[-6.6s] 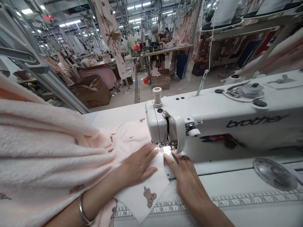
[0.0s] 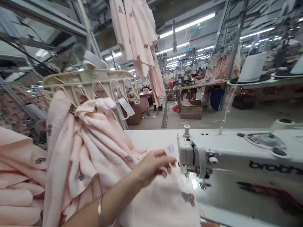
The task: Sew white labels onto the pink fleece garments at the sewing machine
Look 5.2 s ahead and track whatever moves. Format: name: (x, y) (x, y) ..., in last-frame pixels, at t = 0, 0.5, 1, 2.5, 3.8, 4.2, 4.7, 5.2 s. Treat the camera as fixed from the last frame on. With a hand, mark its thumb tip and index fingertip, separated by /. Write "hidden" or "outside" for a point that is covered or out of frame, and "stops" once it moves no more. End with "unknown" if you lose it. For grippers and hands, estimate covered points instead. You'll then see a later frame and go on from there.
pink fleece garment: (97, 161) (97, 161) (97, 161) (125, 164) stops
small white label: (170, 150) (175, 217) (178, 218) (189, 188) (187, 185) (190, 187) (189, 186) (186, 180)
left hand: (176, 157)/(173, 158) (175, 213)/(171, 206) (179, 214)/(172, 218) (186, 183)/(185, 187) (177, 183)/(183, 181) (183, 207)/(191, 193) (182, 206)/(192, 194) (179, 196)/(188, 185)

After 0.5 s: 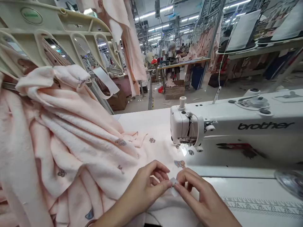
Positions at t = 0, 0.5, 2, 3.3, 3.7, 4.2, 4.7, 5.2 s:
pink fleece garment: (80, 148) (80, 148) (115, 150) stops
small white label: (173, 185) (175, 185) (180, 157) (178, 156) (180, 156) (180, 156) (176, 151) (176, 151)
left hand: (174, 182)/(168, 177) (177, 182)/(170, 186) (177, 154)/(176, 157) (170, 156)/(174, 153) (176, 173)/(182, 161) (175, 173)/(183, 162) (172, 166)/(179, 155) (171, 164)/(178, 154)
right hand: (178, 182)/(182, 194) (179, 181)/(180, 189) (188, 166)/(186, 160) (188, 169)/(183, 158) (189, 168)/(183, 159) (198, 169)/(186, 156) (195, 164)/(182, 155) (195, 164)/(181, 153)

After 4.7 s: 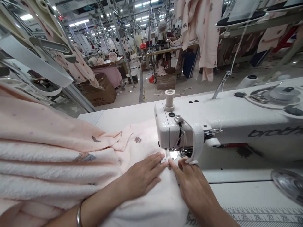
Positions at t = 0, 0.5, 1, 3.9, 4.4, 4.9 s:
small white label: (165, 158) (165, 157) (165, 151) hidden hidden hidden
left hand: (159, 179)/(168, 163) (159, 176)/(167, 162) (159, 165)/(165, 157) unknown

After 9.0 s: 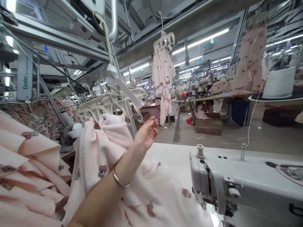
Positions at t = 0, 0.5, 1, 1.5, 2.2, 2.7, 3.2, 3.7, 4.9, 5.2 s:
pink fleece garment: (121, 180) (121, 180) (121, 180) (121, 180) (121, 180) (135, 183) (137, 180) (139, 180) (126, 175) (121, 177)
left hand: (155, 120)/(155, 117) (137, 87)/(140, 89) outside outside outside (198, 209)/(199, 213) (195, 209)/(198, 214) (193, 210)/(195, 215) (196, 180)/(193, 180) (177, 177)/(178, 180)

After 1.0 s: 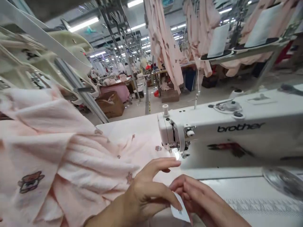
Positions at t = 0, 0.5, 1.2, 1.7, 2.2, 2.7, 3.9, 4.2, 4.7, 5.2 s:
pink fleece garment: (83, 167) (83, 167) (83, 167) (109, 165) (111, 162) (113, 161) (95, 163) (88, 168) (81, 169) (77, 170)
small white label: (180, 208) (168, 179) (166, 180) hidden hidden hidden hidden hidden (133, 165) (128, 156)
left hand: (174, 201)/(182, 211) (167, 180)/(164, 183) (161, 174)/(159, 180) (167, 157)/(168, 160) (165, 158)/(167, 160) (163, 160)/(165, 162) (164, 138)/(162, 140) (149, 142)/(150, 144) (128, 160)/(129, 163) (126, 162)/(127, 167)
right hand: (180, 185)/(177, 199) (176, 178)/(175, 185) (182, 187)/(178, 183) (185, 198)/(178, 188) (177, 186)/(172, 176) (177, 190)/(172, 178) (183, 218)/(173, 213) (181, 216)/(176, 226) outside outside

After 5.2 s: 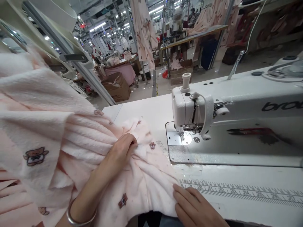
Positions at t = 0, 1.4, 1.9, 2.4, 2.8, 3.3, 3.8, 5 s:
pink fleece garment: (85, 148) (113, 143) stops
small white label: (135, 137) hidden (183, 147) stops
left hand: (133, 143)/(134, 147) (172, 132)/(175, 131) (180, 144)/(178, 147) (182, 141)/(179, 145) (180, 144)/(179, 147) (180, 144)/(179, 147) (179, 144)/(179, 147) (178, 158)/(183, 149)
right hand: (186, 207)/(176, 210) (206, 187)/(195, 187) (191, 156)/(193, 152) (194, 158)/(193, 148) (193, 158)/(189, 149) (192, 158)/(188, 149) stops

